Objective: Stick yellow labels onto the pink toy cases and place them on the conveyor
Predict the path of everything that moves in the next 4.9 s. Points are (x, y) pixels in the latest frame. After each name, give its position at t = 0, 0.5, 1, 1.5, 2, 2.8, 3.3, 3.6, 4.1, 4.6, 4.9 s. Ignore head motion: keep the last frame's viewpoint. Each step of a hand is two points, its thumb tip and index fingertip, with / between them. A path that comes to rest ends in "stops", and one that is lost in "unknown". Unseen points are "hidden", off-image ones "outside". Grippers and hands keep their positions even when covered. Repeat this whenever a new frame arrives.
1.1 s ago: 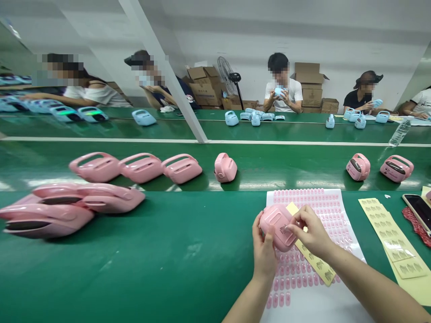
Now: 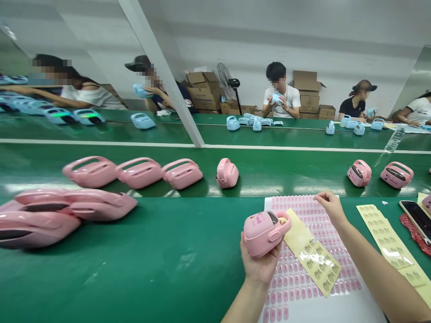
pink toy case with handle: (265, 232) (256, 238) (259, 239) (266, 235) (297, 239) (301, 242) (301, 243) (304, 243) (306, 243) (310, 253) (328, 175)
left hand: (249, 230)/(262, 218) (243, 238)/(258, 222) (246, 237)/(261, 222) (250, 233)/(262, 219) (300, 258)/(286, 223) (300, 260)/(290, 227) (302, 260)/(290, 226) (302, 263)/(292, 228) (301, 264)/(293, 229) (289, 291)/(287, 227) (289, 238)/(288, 228)
right hand: (315, 197)/(314, 201) (272, 231)/(272, 237) (276, 230)/(276, 237) (316, 197)/(315, 190) (303, 212)/(305, 216) (296, 231)/(299, 237) (297, 239)/(295, 233) (295, 243)/(293, 214) (295, 218)/(287, 214) (300, 228)/(299, 228) (334, 176)/(332, 173)

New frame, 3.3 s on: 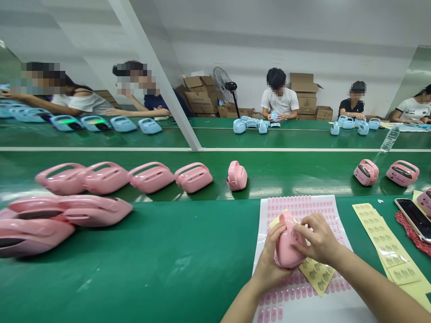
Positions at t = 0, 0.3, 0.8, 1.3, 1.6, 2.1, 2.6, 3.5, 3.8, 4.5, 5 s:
pink toy case with handle: (290, 243) (292, 243) (295, 243) (298, 253) (322, 176) (337, 173) (351, 171) stops
yellow label sheet: (309, 260) (309, 260) (309, 260) (309, 260) (309, 260) (309, 260) (301, 246) (305, 245) stops
left hand: (298, 261)/(285, 228) (298, 265)/(288, 230) (297, 266)/(289, 231) (283, 292)/(282, 228) (285, 240)/(285, 229) (289, 247)/(294, 243) (298, 261)/(301, 247) stops
right hand: (293, 241)/(291, 234) (290, 244)/(289, 216) (290, 219)/(283, 216) (296, 229)/(295, 229) (330, 177)/(328, 173) unknown

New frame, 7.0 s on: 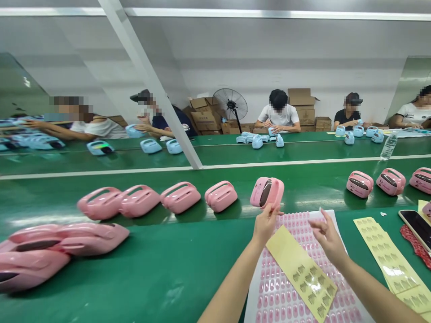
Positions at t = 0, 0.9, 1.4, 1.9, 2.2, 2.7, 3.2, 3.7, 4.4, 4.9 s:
pink toy case with handle: (267, 193) (286, 273) (268, 263) (270, 262) (267, 264) (261, 258) (266, 257) (259, 256) (257, 255) (255, 257)
left hand: (282, 206)/(280, 212) (266, 254)/(285, 249) (258, 255)/(255, 237) (264, 256)/(257, 242) (264, 256)/(256, 243) (250, 249)/(261, 238) (250, 250)/(265, 239) (246, 254)/(260, 238) (242, 255)/(257, 234) (240, 258)/(257, 239)
right hand: (313, 229)/(318, 210) (302, 231)/(302, 220) (292, 246)/(296, 248) (280, 254)/(285, 258) (280, 257)/(283, 264) (307, 258)/(309, 262) (311, 212)/(309, 211) (308, 217)/(305, 220) (293, 251)/(288, 245) (285, 270)/(275, 255)

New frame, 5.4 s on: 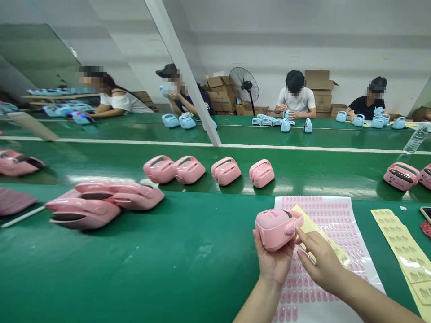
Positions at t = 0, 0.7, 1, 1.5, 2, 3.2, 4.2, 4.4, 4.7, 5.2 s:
pink toy case with handle: (277, 228) (280, 229) (270, 229) (275, 229) (280, 232) (276, 231) (280, 230) (287, 230) (298, 234) (311, 246)
left hand: (259, 228)/(275, 217) (260, 229)/(277, 215) (250, 232)/(269, 213) (258, 230)/(278, 214) (259, 231)/(280, 218) (262, 232)/(278, 217) (268, 230)/(282, 215) (270, 228)/(278, 214) (297, 248)/(287, 211) (304, 268)/(298, 226)
right hand: (298, 253)/(290, 225) (307, 228)/(305, 225) (305, 230)/(306, 236) (303, 233)/(310, 241) (303, 232)/(309, 238) (289, 227)/(288, 235) (298, 227)/(289, 217) (322, 198)/(318, 190) (321, 195)/(320, 197) (309, 232)/(312, 234)

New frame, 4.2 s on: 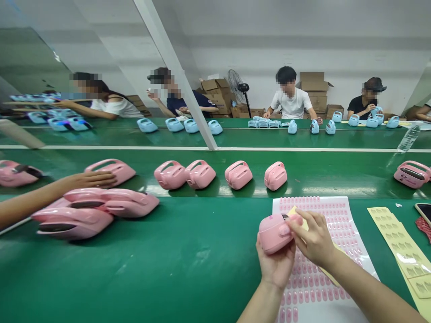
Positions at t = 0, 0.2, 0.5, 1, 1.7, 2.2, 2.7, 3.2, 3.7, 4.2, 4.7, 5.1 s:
pink toy case with handle: (277, 232) (290, 232) (307, 239) (324, 248) (324, 250) (331, 254) (334, 273) (351, 176) (362, 175) stops
pink toy case with handle: (275, 176) (275, 176) (275, 176) (275, 176) (275, 176) (275, 176) (275, 176) (275, 176) (275, 176) (287, 177) (284, 183) (276, 232)
left hand: (266, 233)/(280, 217) (268, 230)/(276, 216) (296, 250)/(285, 213) (303, 269)/(296, 228) (309, 272)/(299, 229) (308, 273)/(300, 231) (292, 261)/(296, 237) (256, 223)/(274, 213) (252, 228)/(275, 215) (271, 222)/(280, 219) (281, 223)/(289, 222) (272, 232)/(276, 227)
right hand: (296, 229)/(287, 219) (320, 199)/(315, 190) (318, 195)/(318, 197) (307, 233)/(310, 234) (311, 236)/(314, 241) (315, 243)/(311, 231) (320, 231)/(319, 229) (356, 168)/(354, 169) (294, 224)/(294, 222) (293, 178)/(295, 171) (284, 177)/(293, 166) (296, 230)/(293, 200)

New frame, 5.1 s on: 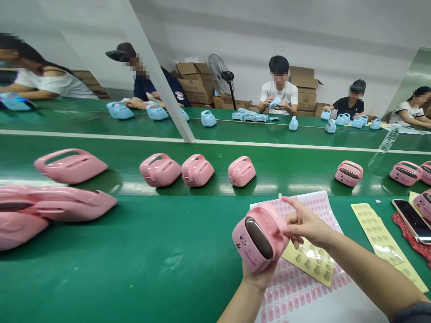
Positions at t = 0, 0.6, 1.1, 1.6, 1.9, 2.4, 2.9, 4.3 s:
pink toy case with handle: (260, 236) (258, 227) (264, 224) (272, 227) (267, 230) (268, 232) (272, 230) (281, 237)
yellow label sheet: (302, 256) (304, 253) (304, 255) (305, 257) (304, 258) (303, 255) (302, 259) (303, 266)
left hand: (255, 233)/(261, 228) (234, 229)/(254, 212) (242, 224)/(256, 212) (256, 223)/(263, 211) (253, 223)/(259, 211) (258, 223)/(263, 211) (260, 220)/(267, 209) (273, 232)/(267, 217)
right hand: (281, 230)/(279, 199) (308, 242)/(301, 237) (307, 246)/(303, 243) (307, 246)/(305, 248) (306, 249)/(306, 250) (305, 244)/(305, 244) (306, 246)/(305, 249) (286, 230)/(291, 233)

